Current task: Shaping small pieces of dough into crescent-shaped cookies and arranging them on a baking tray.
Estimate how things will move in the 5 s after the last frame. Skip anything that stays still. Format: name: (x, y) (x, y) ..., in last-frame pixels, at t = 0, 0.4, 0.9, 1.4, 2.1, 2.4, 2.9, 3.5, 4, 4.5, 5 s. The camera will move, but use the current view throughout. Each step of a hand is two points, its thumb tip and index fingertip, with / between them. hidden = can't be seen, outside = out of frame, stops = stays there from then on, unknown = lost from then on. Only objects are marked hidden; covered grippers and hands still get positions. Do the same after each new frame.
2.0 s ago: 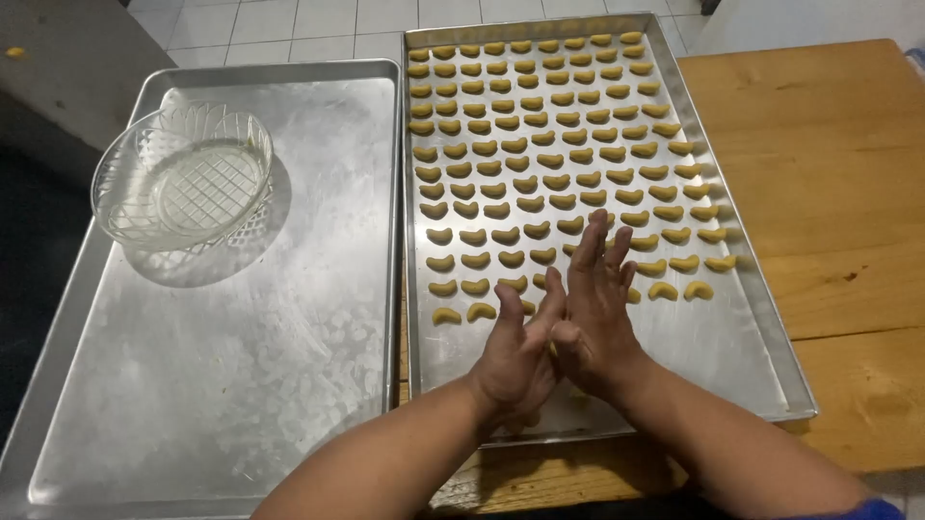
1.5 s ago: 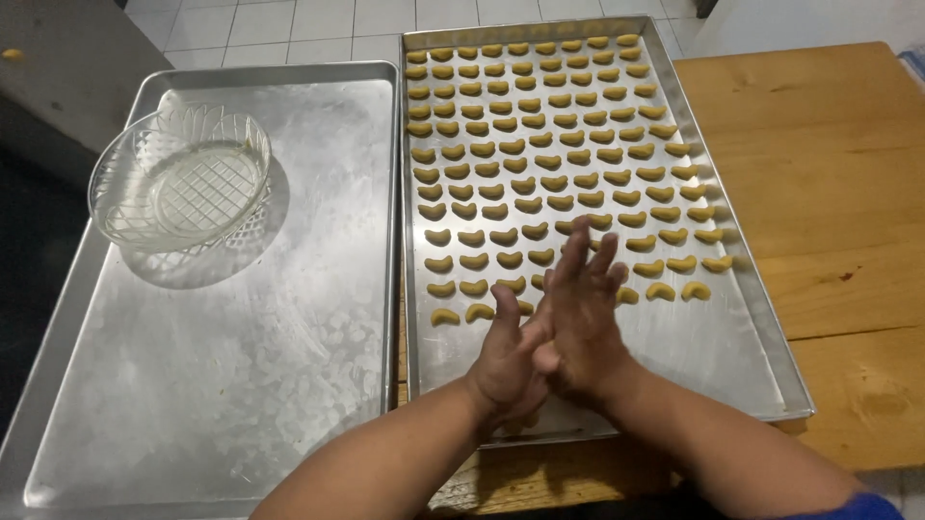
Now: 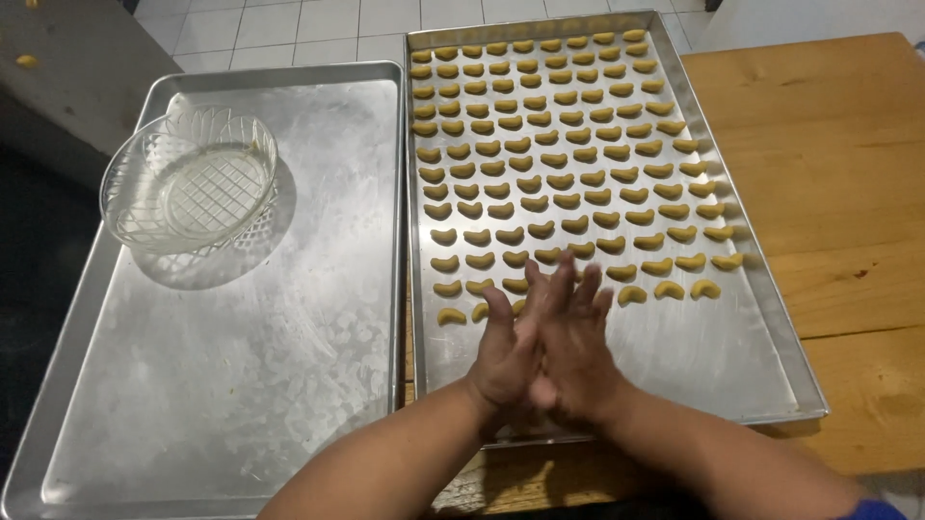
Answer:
yellow crescent dough piece: hidden hidden hidden hidden (540, 336) (574, 353) (659, 314) (727, 283) (725, 284) (735, 282) (735, 282)
left hand: (482, 290)/(571, 254) (486, 289)/(562, 256) (493, 303)/(592, 260) (487, 297)/(580, 249) (468, 274)/(543, 249) (527, 286)/(559, 260) (651, 317)/(622, 284) (679, 339)/(648, 300) (674, 332)/(658, 300) (517, 302)/(530, 271) (434, 323)/(455, 288)
right hand: (545, 403)/(550, 269) (541, 423)/(539, 281) (515, 314)/(585, 230) (533, 334)/(591, 232) (543, 373)/(558, 315) (580, 369)/(575, 342) (656, 375)/(642, 364) (728, 288)/(737, 275) (730, 286)/(729, 269) (634, 344)/(625, 320) (491, 390)/(475, 381)

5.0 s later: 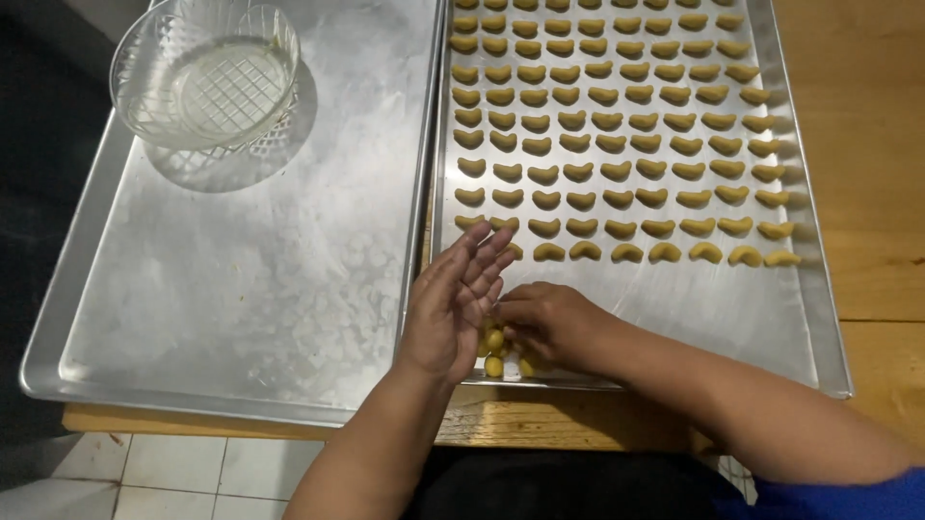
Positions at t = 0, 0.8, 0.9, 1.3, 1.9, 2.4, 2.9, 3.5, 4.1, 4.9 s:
left hand: (462, 255)/(487, 222) (506, 228)/(584, 218) (507, 217)/(625, 217) (499, 222)/(603, 217) (496, 216)/(613, 215) (500, 227)/(585, 226) (495, 230)/(617, 247) (495, 248)/(604, 236) (496, 240)/(602, 249) (501, 249)/(571, 213)
right hand: (507, 334)/(492, 324) (529, 442)/(497, 277) (546, 374)/(561, 232) (557, 338)/(589, 216) (519, 332)/(582, 207) (512, 401)/(539, 262) (525, 383)/(571, 244) (571, 304)/(627, 178) (529, 400)/(559, 257) (516, 412)/(558, 253)

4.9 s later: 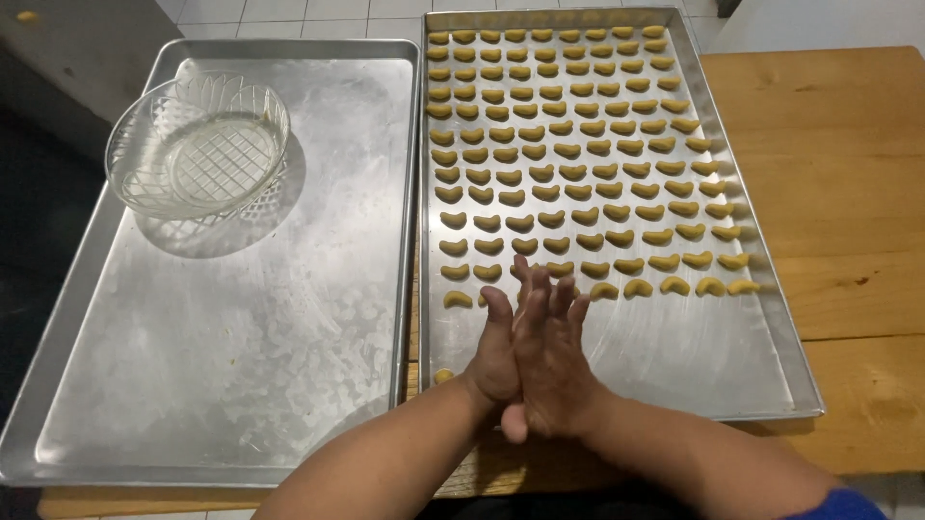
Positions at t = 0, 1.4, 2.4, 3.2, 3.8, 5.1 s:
left hand: (479, 292)/(541, 254) (472, 286)/(561, 260) (552, 292)/(553, 256) (457, 235)/(475, 216) (462, 234)/(483, 213) (466, 260)/(550, 249)
right hand: (506, 448)/(532, 292) (526, 370)/(558, 246) (560, 339)/(548, 310) (564, 314)/(564, 301) (518, 395)/(521, 355) (514, 349)/(533, 225)

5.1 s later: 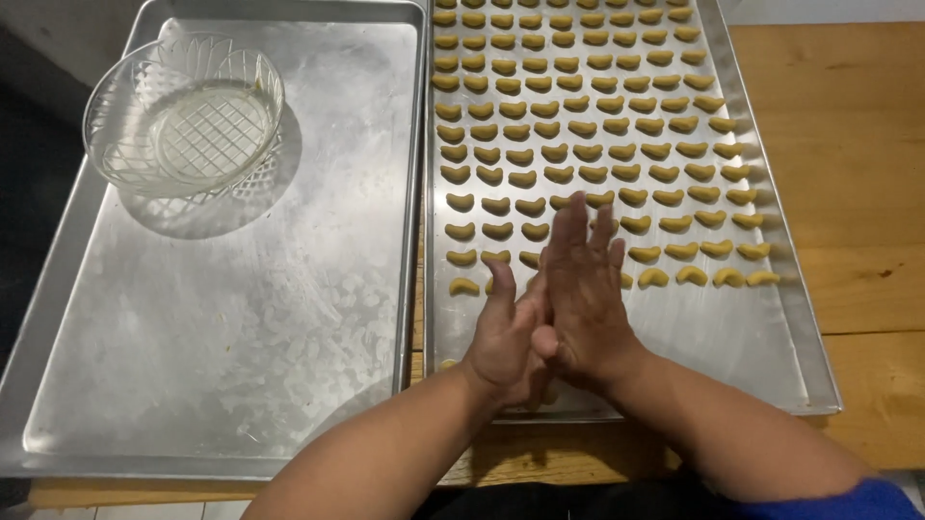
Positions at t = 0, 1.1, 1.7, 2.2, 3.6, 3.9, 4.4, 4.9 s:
left hand: (487, 253)/(576, 240) (529, 249)/(561, 246) (488, 254)/(582, 250) (499, 279)/(598, 257) (500, 293)/(572, 270) (498, 276)/(615, 263) (496, 316)/(569, 244) (491, 278)/(572, 262)
right hand: (539, 352)/(562, 215) (597, 357)/(589, 352) (604, 345)/(603, 302) (559, 328)/(598, 215) (528, 454)/(545, 297) (549, 367)/(604, 222) (535, 398)/(577, 249) (527, 448)/(545, 294)

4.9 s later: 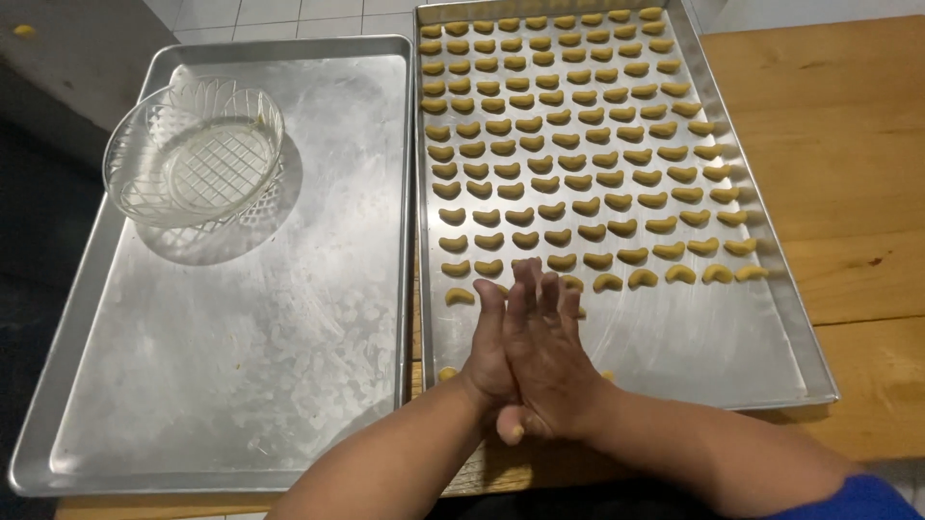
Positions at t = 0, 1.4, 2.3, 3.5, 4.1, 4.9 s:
yellow crescent dough piece: hidden hidden hidden (542, 328) (541, 297) (531, 307)
left hand: (473, 282)/(549, 263) (464, 274)/(560, 231) (465, 291)/(540, 248) (530, 281)/(537, 238) (446, 250)/(444, 208) (517, 266)/(523, 251)
right hand: (510, 438)/(519, 292) (515, 392)/(539, 250) (534, 342)/(575, 220) (544, 332)/(532, 316) (548, 299)/(546, 283) (571, 303)/(573, 287)

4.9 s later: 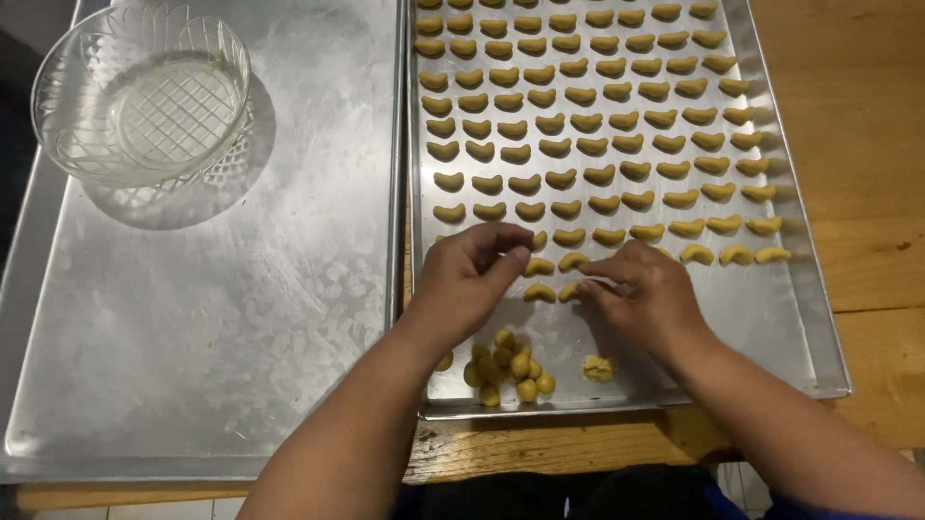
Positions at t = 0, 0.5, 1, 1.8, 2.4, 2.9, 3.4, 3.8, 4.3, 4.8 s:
yellow crescent dough piece: (569, 292) (570, 291) (575, 290) hidden hidden (603, 299) stops
left hand: (530, 253)/(537, 235) (508, 321)/(513, 300) (507, 322)/(515, 299) (484, 231)/(571, 246) (485, 263)/(587, 239) (483, 256)/(597, 252) (475, 256)/(577, 235) (468, 245)/(564, 230) (469, 229)/(586, 212) (488, 142)/(622, 142)
right hand: (582, 288)/(585, 270) (578, 299)/(578, 282) (583, 301)/(586, 275) (518, 341)/(507, 303) (521, 323)/(586, 201) (487, 444)/(510, 269) (494, 439)/(507, 291) (487, 426)/(510, 278) (510, 374)/(522, 229) (562, 208)/(619, 92)

